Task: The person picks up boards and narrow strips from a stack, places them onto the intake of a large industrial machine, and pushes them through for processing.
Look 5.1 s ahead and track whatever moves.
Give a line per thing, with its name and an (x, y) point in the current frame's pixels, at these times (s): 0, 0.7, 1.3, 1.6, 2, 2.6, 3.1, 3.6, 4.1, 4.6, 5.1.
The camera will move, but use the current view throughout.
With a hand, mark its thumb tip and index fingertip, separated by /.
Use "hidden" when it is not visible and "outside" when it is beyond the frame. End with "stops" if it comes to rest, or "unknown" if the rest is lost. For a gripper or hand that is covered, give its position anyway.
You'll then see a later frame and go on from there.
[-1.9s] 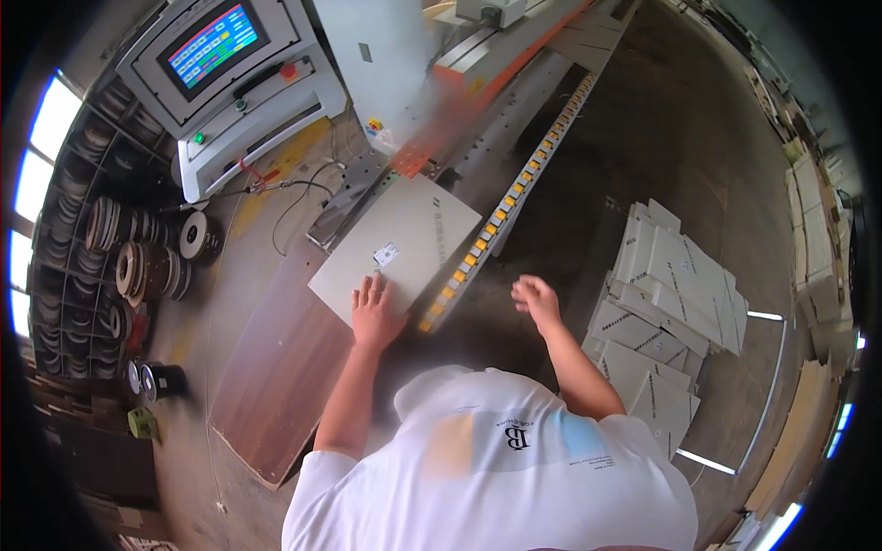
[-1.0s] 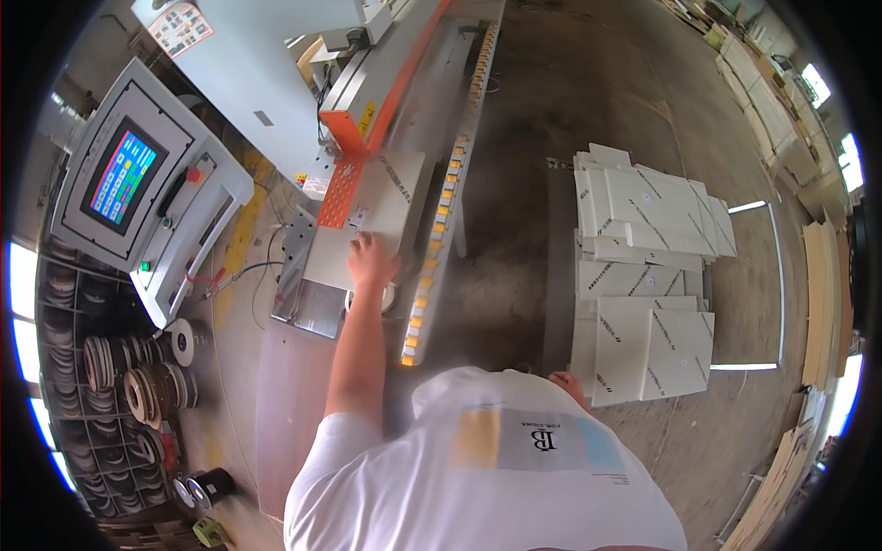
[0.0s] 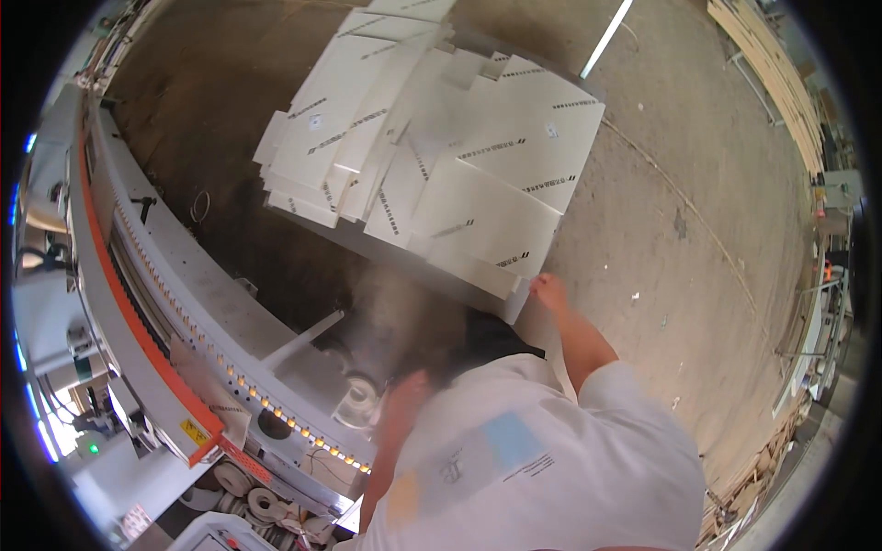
square cream board: (531, 131) (527, 127) (533, 201) (536, 208) (467, 244) (330, 379) (335, 447) (321, 465) (298, 463) (186, 240) (186, 240)
left hand: (425, 388)/(421, 374) (424, 393)/(422, 382) (425, 378)/(421, 369) (425, 367)/(424, 357) (399, 342)/(384, 335) (371, 464)/(378, 461) (418, 489)/(419, 485) (408, 482)/(409, 479) (411, 479)/(413, 476) (409, 458)/(409, 453) (404, 423)/(407, 418)
right hand: (532, 281)/(532, 283) (553, 197)/(561, 203) (577, 269)/(562, 270) (586, 269)/(567, 282) (563, 266)/(550, 268) (440, 291)/(440, 291) (372, 347)/(394, 342) (368, 428)/(384, 413) (335, 432)/(355, 415) (319, 404)/(332, 398) (522, 302)/(528, 310)

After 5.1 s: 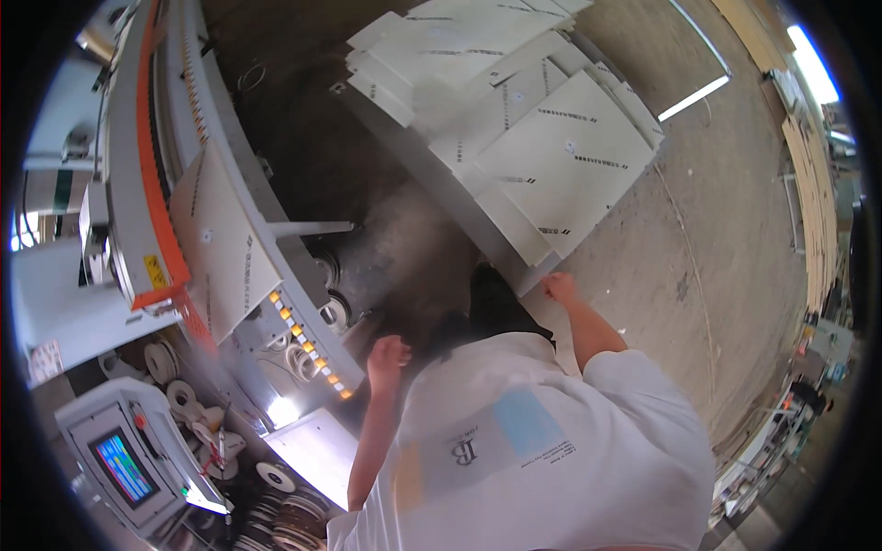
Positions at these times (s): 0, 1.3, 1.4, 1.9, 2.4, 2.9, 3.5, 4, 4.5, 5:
large cream board: (568, 158) (586, 148) (589, 152) (594, 167) (593, 168) (590, 173) (498, 192) (361, 282) (314, 347) (297, 341)
left hand: (396, 341)/(400, 338) (461, 253)/(458, 254) (462, 246)/(459, 245) (467, 194)/(460, 193) (463, 183)/(460, 191) (478, 208)/(475, 211) (404, 312)/(414, 315) (402, 412)/(407, 405) (388, 418)/(397, 412) (368, 443)/(378, 438)
right hand: (543, 277)/(544, 288) (580, 240)/(559, 245) (578, 251)/(555, 261) (594, 279)/(571, 291) (600, 278)/(577, 293) (612, 275)/(599, 286) (600, 242)/(584, 253) (490, 238)/(498, 251) (401, 350)/(408, 335) (374, 370)/(385, 357)

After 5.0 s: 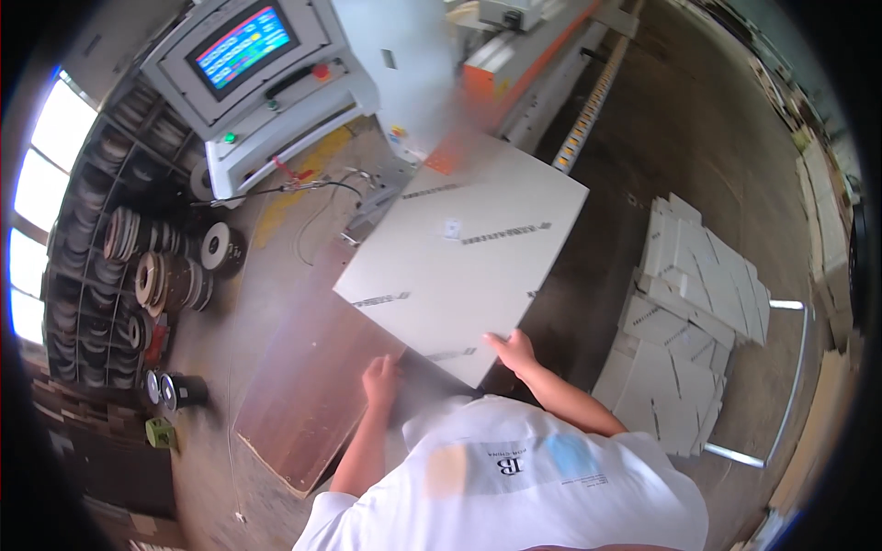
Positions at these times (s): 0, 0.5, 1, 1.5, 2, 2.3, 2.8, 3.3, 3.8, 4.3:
large cream board: (462, 251) (483, 218) (605, 75) stops
large cream board: (664, 399) (664, 399) (664, 399) (664, 399) (670, 406) (680, 400) (667, 375) (630, 341) (531, 288) (467, 274)
left hand: (388, 356)/(396, 364) (390, 349)/(396, 354) (487, 372)/(483, 375) (545, 363)/(536, 368) (543, 369)/(537, 366) (608, 373)/(603, 371) (602, 347)/(594, 350) (531, 330)/(526, 346) (427, 360)/(436, 360) (414, 365)/(426, 356)
right hand: (487, 338)/(496, 342) (518, 289)/(523, 289) (561, 354)/(553, 357) (584, 438)/(577, 438) (601, 441)/(586, 437) (604, 434)/(586, 424) (608, 434)/(597, 425) (607, 408)/(592, 404) (596, 332)/(582, 335) (534, 336)/(536, 317)

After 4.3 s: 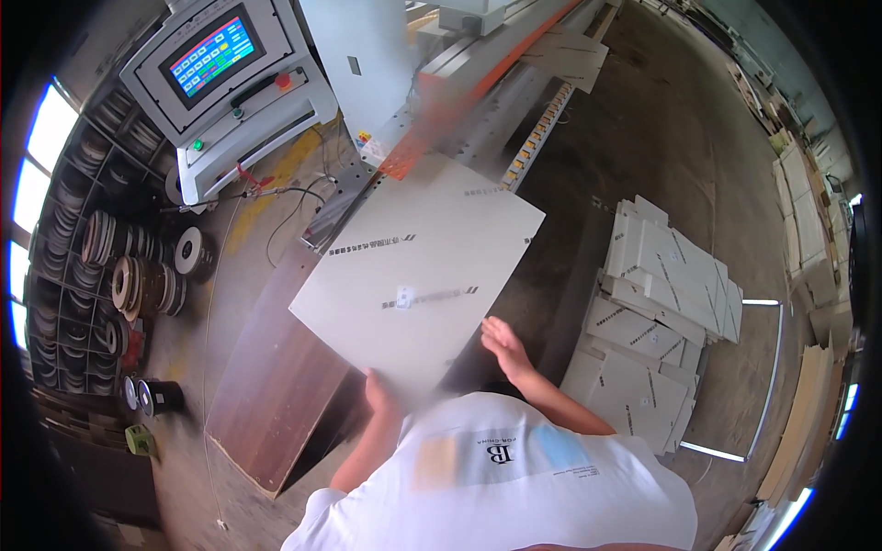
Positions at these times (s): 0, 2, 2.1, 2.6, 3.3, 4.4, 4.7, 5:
large cream board: (413, 275) (562, 84) (562, 84) (562, 84) (562, 84) (562, 84) (562, 84) hidden
rectangular cream board: (639, 406) (639, 406) (639, 406) (623, 404) (623, 399) (541, 311) (460, 296) (420, 281)
left hand: (371, 366)/(383, 358) (474, 389)/(474, 383) (476, 367)/(477, 362) (492, 381)/(487, 379) (567, 377)/(560, 378) (437, 342)/(437, 339) (373, 373)/(380, 373) (365, 377)/(380, 373)
right hand: (486, 336)/(489, 317) (551, 433)/(546, 437) (544, 435)/(543, 437) (565, 416)/(569, 429) (576, 429)/(563, 420) (594, 369)/(585, 357) (527, 319)/(517, 312) (491, 296)/(471, 307)

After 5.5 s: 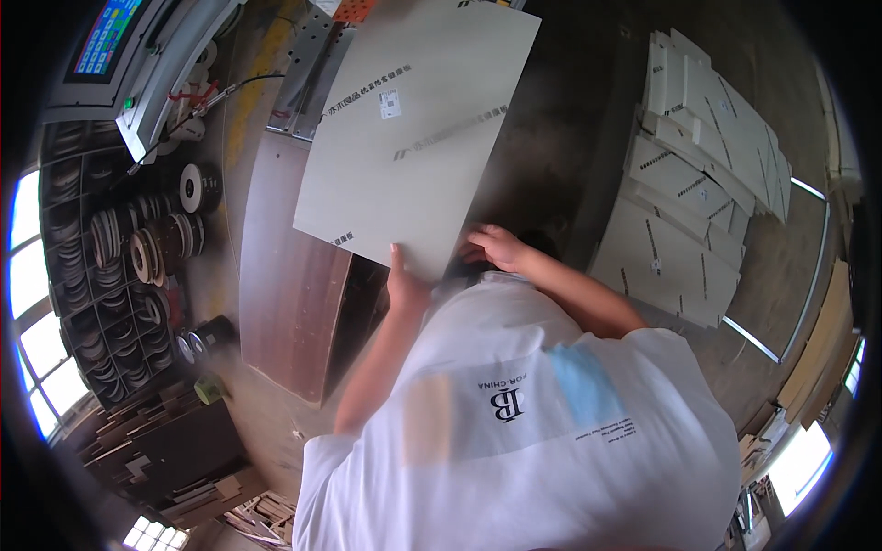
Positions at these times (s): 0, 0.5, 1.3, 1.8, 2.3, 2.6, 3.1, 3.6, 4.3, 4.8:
rectangular cream board: (413, 131) (414, 132) (413, 130) (411, 125) (390, 118) (388, 109) (392, 123) (388, 138) stops
small scrap of film: hidden hidden (494, 218) (530, 115) (530, 115) (530, 115) (530, 115) hidden hidden hidden
left hand: (391, 247)/(413, 238) (389, 246)/(411, 238) (382, 247)/(401, 241) (386, 249)/(405, 242) (392, 252)/(377, 244) (397, 253)/(366, 245) (386, 261)/(388, 260) (383, 283)/(386, 281) (385, 277)/(387, 275) (404, 292)/(359, 281)
right hand: (466, 232)/(456, 232) (456, 238)/(448, 238) (497, 223)/(500, 223) (512, 145)/(511, 140) (463, 140)/(469, 127) (460, 131)/(460, 117) (511, 97)/(499, 103) (596, 47)/(550, 39) (541, 67)/(515, 86) (508, 135)/(497, 131)

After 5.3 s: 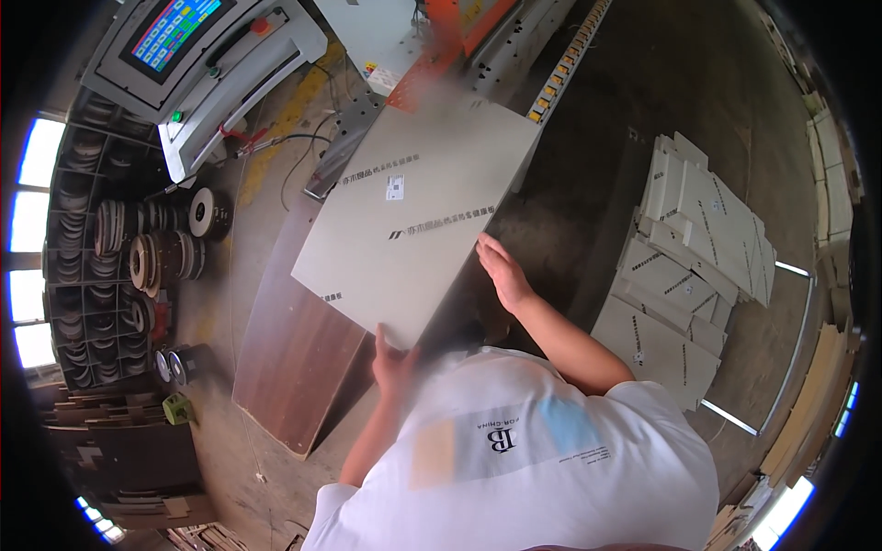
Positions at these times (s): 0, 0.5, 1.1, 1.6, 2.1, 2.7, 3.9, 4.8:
rectangular cream board: (416, 214) (456, 157) (539, 106) (539, 106) (539, 106) (539, 106) (539, 106) hidden
long cream board: (659, 354) (659, 354) (659, 354) (649, 358) (661, 359) (658, 356) (468, 267) (373, 256)
left hand: (417, 348)/(379, 326) (447, 280)/(413, 252) (491, 332)/(491, 318) (469, 327)/(470, 319) (506, 331)/(510, 324) (570, 312)/(564, 311) (320, 357)/(331, 356) (323, 394)/(321, 395)
right hand: (486, 248)/(480, 235) (522, 174)/(515, 165) (535, 388)/(533, 387) (560, 355)/(552, 357) (579, 365)/(567, 362) (571, 357)/(561, 349) (551, 278)/(545, 285) (451, 240)/(448, 230)

